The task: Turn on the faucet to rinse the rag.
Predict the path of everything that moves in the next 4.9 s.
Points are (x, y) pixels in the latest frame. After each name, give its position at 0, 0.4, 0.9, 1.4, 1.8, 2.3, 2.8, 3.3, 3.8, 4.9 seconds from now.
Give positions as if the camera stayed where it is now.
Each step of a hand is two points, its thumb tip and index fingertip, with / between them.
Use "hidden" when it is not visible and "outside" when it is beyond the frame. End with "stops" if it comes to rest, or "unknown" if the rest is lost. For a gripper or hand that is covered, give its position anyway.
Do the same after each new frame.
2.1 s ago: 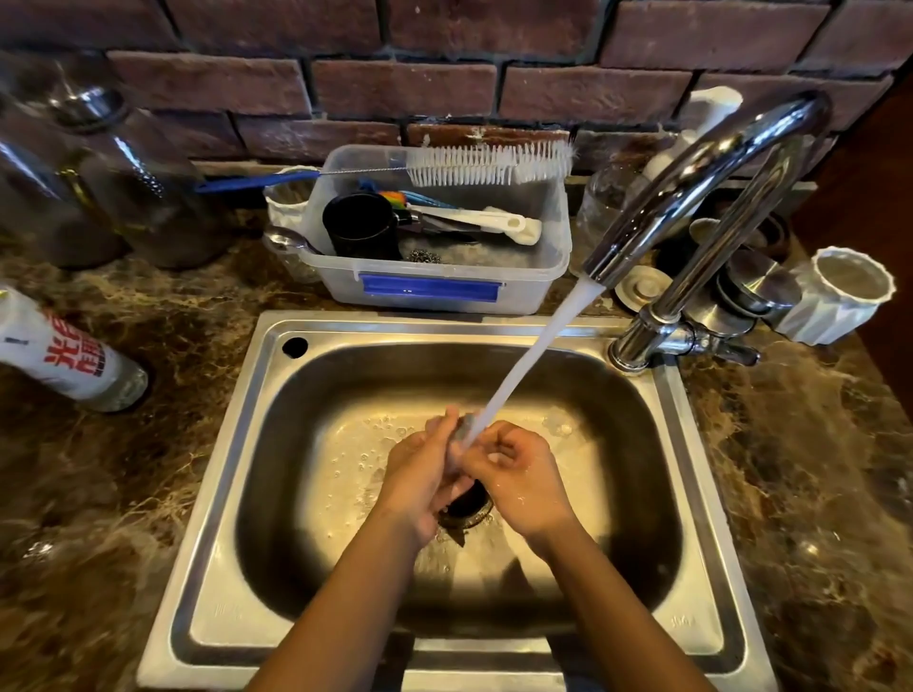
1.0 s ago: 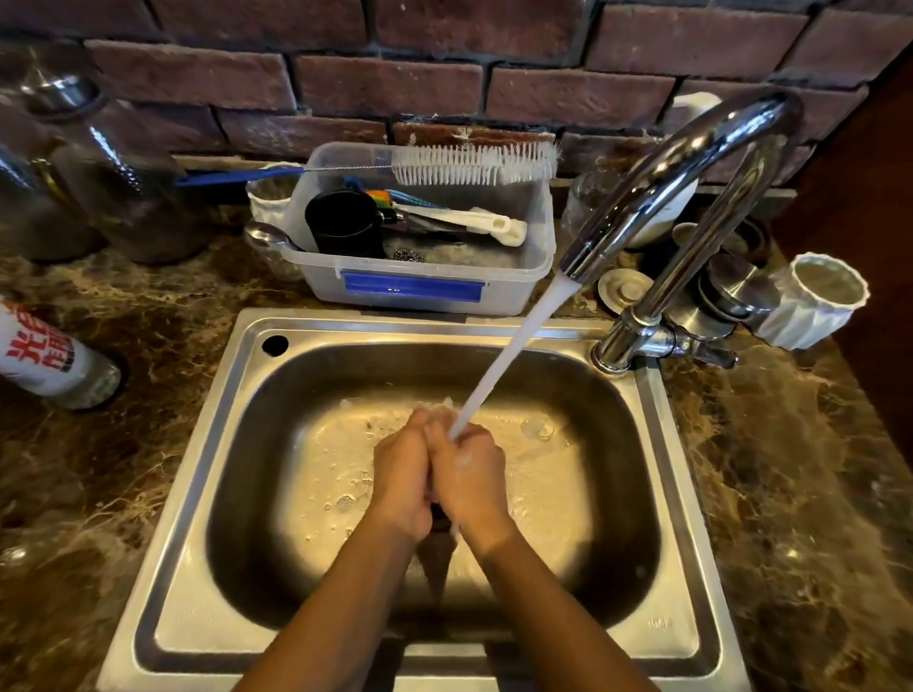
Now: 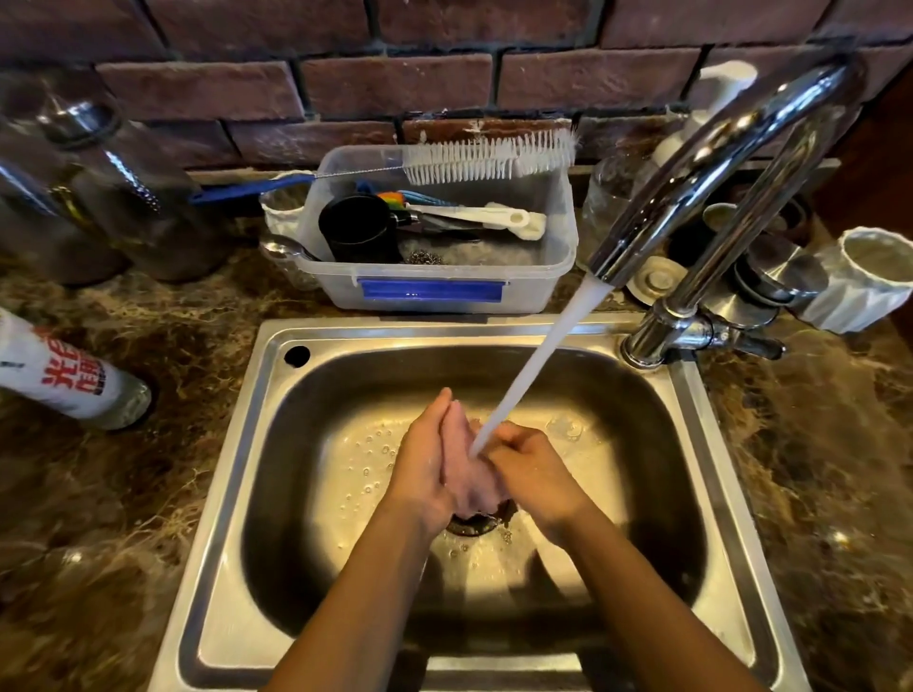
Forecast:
small green rag: (471, 478) (477, 482) (478, 482) (494, 494) (480, 456) (473, 450) (452, 437) (474, 436) (475, 449) (479, 462)
left hand: (456, 392)/(481, 424) (475, 425)/(481, 445) (445, 436)/(456, 472) (476, 460)/(478, 453) (391, 428)/(408, 438) (446, 394)/(479, 417) (438, 389)/(466, 405) (456, 383)/(486, 403) (462, 387)/(488, 410) (475, 395)/(504, 418)
right hand: (482, 435)/(459, 447) (486, 446)/(468, 446) (473, 425)/(464, 433) (473, 462)/(466, 482) (519, 420)/(509, 456) (488, 426)/(462, 453) (451, 415)/(439, 442) (478, 415)/(469, 432) (464, 412)/(460, 455) (478, 414)/(467, 428)

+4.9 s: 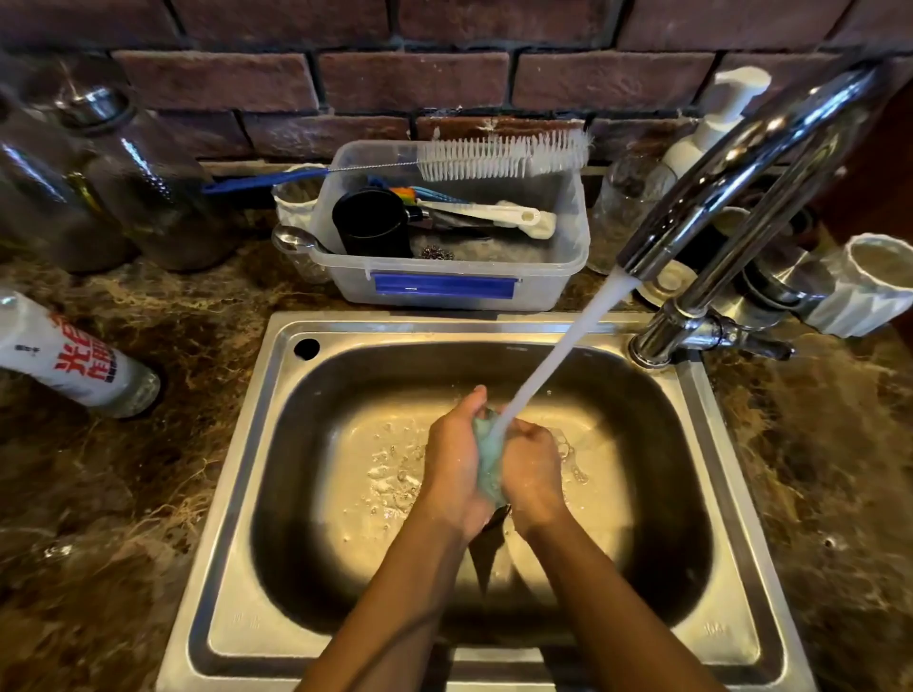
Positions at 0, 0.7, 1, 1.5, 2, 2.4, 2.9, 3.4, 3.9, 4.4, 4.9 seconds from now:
small green rag: (489, 457) (493, 462) (492, 457) (484, 456) (499, 456) (494, 448) (486, 436) (459, 418) (470, 424) (495, 461) (503, 473)
left hand: (486, 390)/(514, 414) (482, 399)/(517, 417) (478, 395)/(516, 426) (477, 428)/(495, 445) (494, 389)/(521, 399) (488, 403)/(518, 417) (472, 390)/(494, 403) (460, 390)/(481, 403) (480, 396)/(499, 416) (490, 401)/(514, 416) (498, 408)/(518, 430)
right hand: (489, 409)/(477, 423) (490, 408)/(483, 418) (492, 423)/(485, 443) (484, 388)/(465, 419) (500, 402)/(482, 431) (492, 401)/(482, 410) (482, 409)/(471, 426) (473, 396)/(465, 399) (484, 398)/(465, 422) (494, 410)/(485, 424) (498, 410)/(483, 432)

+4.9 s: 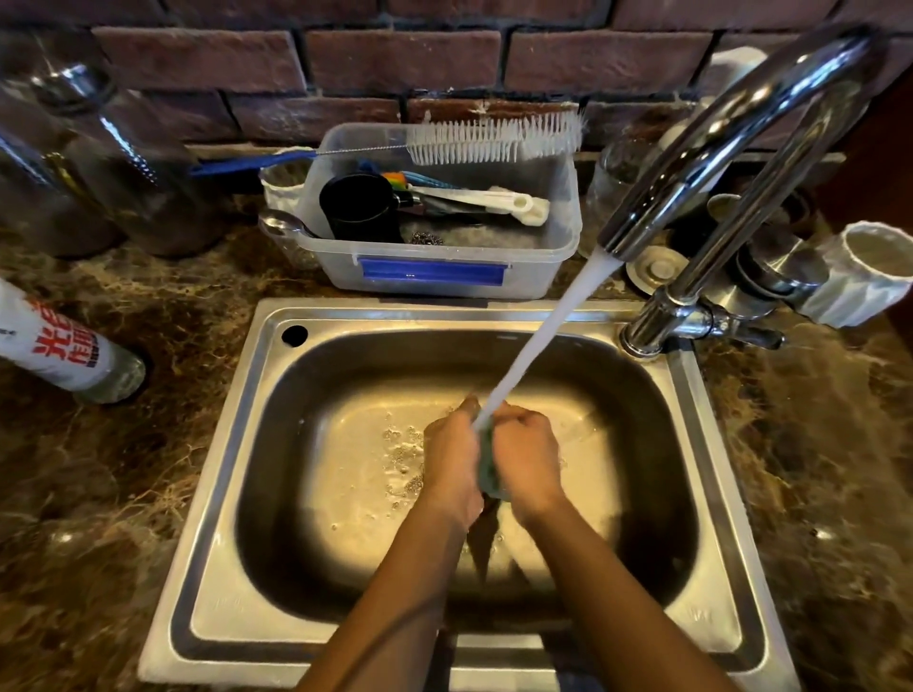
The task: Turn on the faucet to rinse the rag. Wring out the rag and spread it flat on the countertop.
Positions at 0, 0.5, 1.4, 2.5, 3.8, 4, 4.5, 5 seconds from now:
small green rag: (489, 461) hidden hidden (472, 437) (485, 425) (492, 420) (442, 436) (367, 442)
left hand: (485, 396)/(505, 418) (483, 382)/(496, 390) (466, 392)/(491, 408) (471, 392)/(490, 398) (484, 373)/(507, 377) (495, 363)/(516, 358) (416, 403)/(428, 391) (366, 406)/(394, 404)
right hand: (485, 398)/(470, 420) (456, 381)/(450, 401) (462, 390)/(447, 407) (492, 399)/(473, 407) (706, 377)/(774, 339) (548, 438)/(573, 387) (499, 386)/(485, 388) (384, 275)/(383, 319)

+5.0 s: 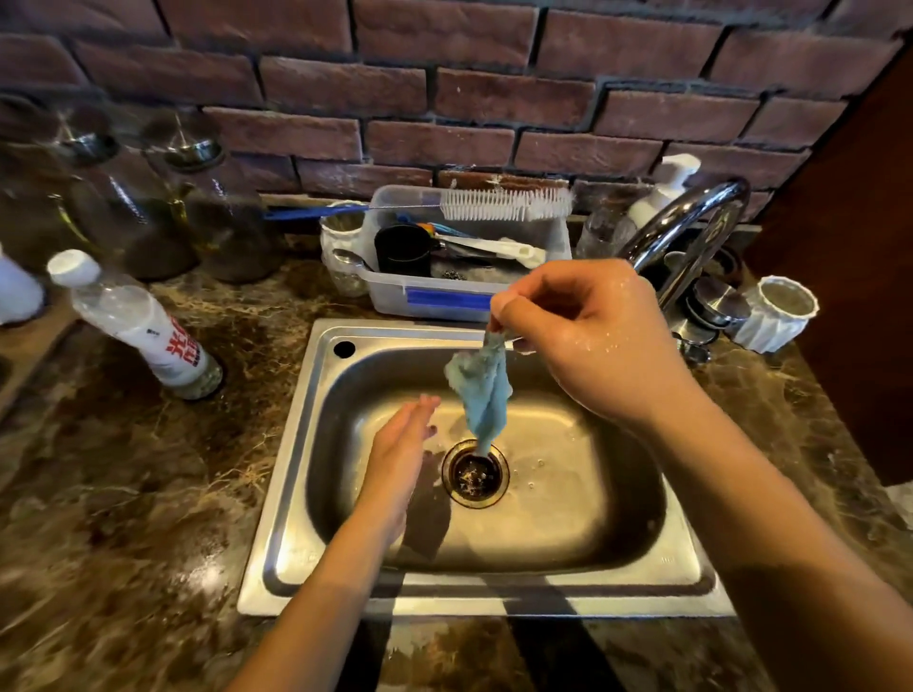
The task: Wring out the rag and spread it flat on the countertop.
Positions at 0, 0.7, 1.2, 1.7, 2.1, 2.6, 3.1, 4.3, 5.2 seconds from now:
small green rag: (482, 388) (478, 425) (522, 419) (549, 405) (524, 401) (507, 383) (506, 381) (537, 394) (526, 406)
left hand: (430, 395)/(444, 397) (433, 370)/(488, 388) (521, 443)/(523, 415) (529, 412)/(534, 383) (513, 405)/(507, 391) (505, 385)/(484, 372) (512, 384)/(490, 370) (534, 425)/(540, 339) (519, 402)/(516, 393)
right hand: (499, 296)/(493, 319) (460, 357)/(456, 357) (513, 456)/(501, 357) (541, 456)/(523, 416) (511, 425)/(520, 416) (505, 387)/(522, 384) (501, 383)/(521, 383) (522, 440)/(502, 381) (523, 419)/(541, 430)

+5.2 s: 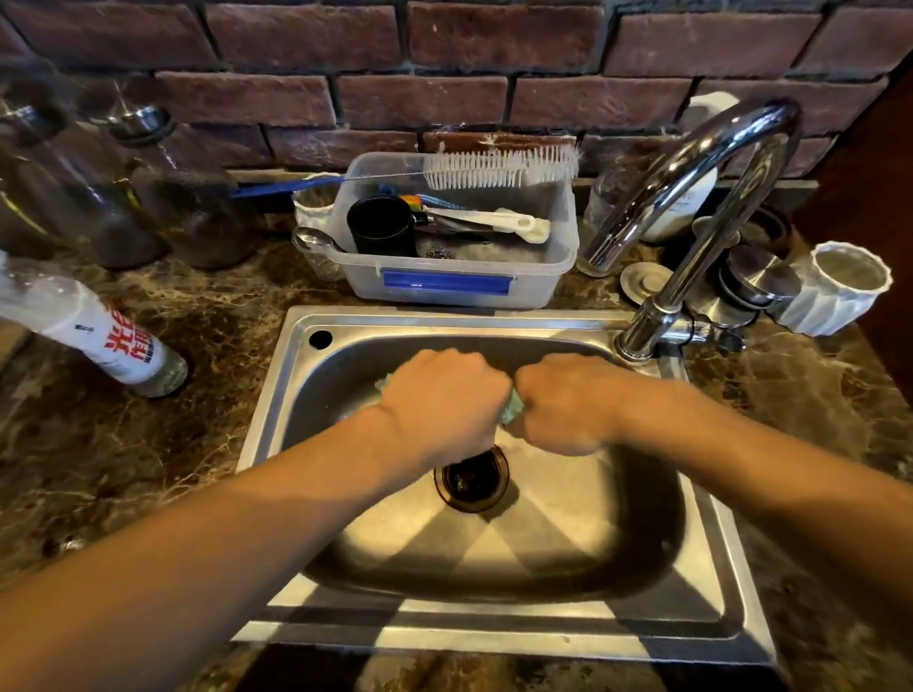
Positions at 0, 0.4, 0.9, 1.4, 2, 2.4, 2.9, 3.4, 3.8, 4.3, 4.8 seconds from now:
small green rag: (509, 407) (508, 405) (505, 403) (553, 455) (485, 471) (440, 481) (510, 415) (555, 459) (512, 415) (497, 428) (523, 422)
left hand: (501, 402)/(499, 390) (508, 449)/(479, 446) (510, 421)/(491, 433) (514, 450)/(545, 426) (516, 442)/(514, 433) (562, 469)/(510, 458) (516, 411)/(494, 448) (503, 425)/(513, 423) (493, 425)/(498, 414) (549, 436)/(519, 443) (486, 446)/(500, 413)
right hand: (506, 422)/(527, 436) (483, 400)/(495, 386) (495, 424)/(502, 403) (514, 469)/(495, 496) (492, 407)/(467, 349) (482, 404)/(462, 367) (487, 439)/(447, 336) (509, 472)/(538, 482) (494, 407)/(508, 404) (518, 418)/(530, 396) (527, 434)/(517, 451)

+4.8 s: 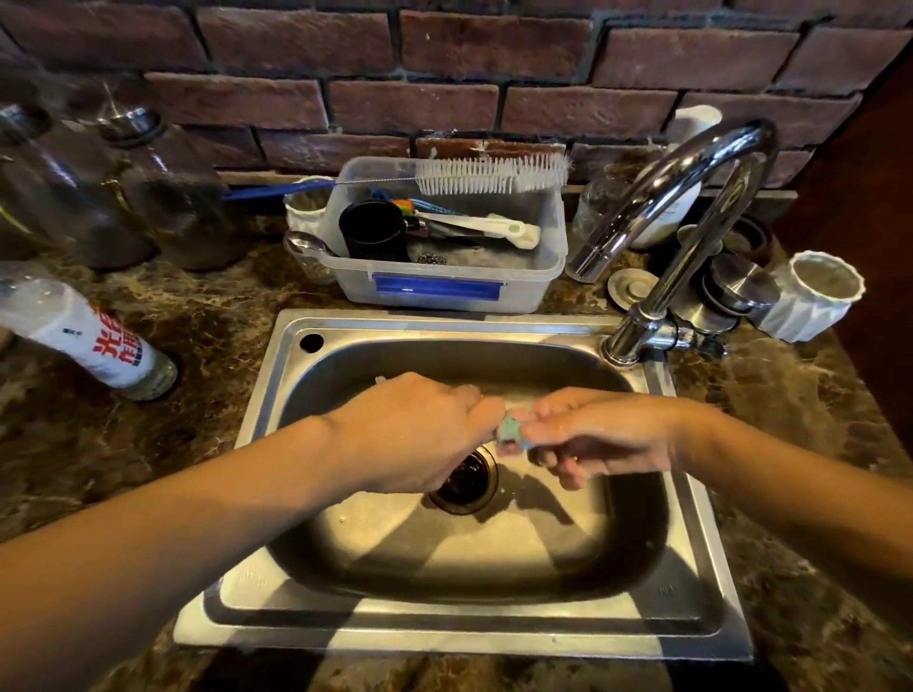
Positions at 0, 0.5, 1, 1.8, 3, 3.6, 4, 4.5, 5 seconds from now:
small green rag: (511, 428) (535, 493) (510, 416) (524, 399) (512, 404) (502, 385) (493, 376) (466, 380) (455, 426)
left hand: (475, 451)/(489, 418) (491, 461)/(499, 441) (499, 449)/(497, 439) (505, 431)/(489, 414) (528, 473)/(507, 440) (566, 365)/(517, 385) (488, 344)/(508, 391) (459, 360)/(481, 404) (423, 435)/(429, 467)
right hand: (515, 440)/(505, 456) (468, 521)/(529, 527) (515, 402)/(538, 398) (505, 433)/(515, 435) (498, 383)/(514, 366) (487, 324)/(514, 322) (468, 334)/(498, 331) (443, 365)/(470, 348) (445, 448)/(473, 440)

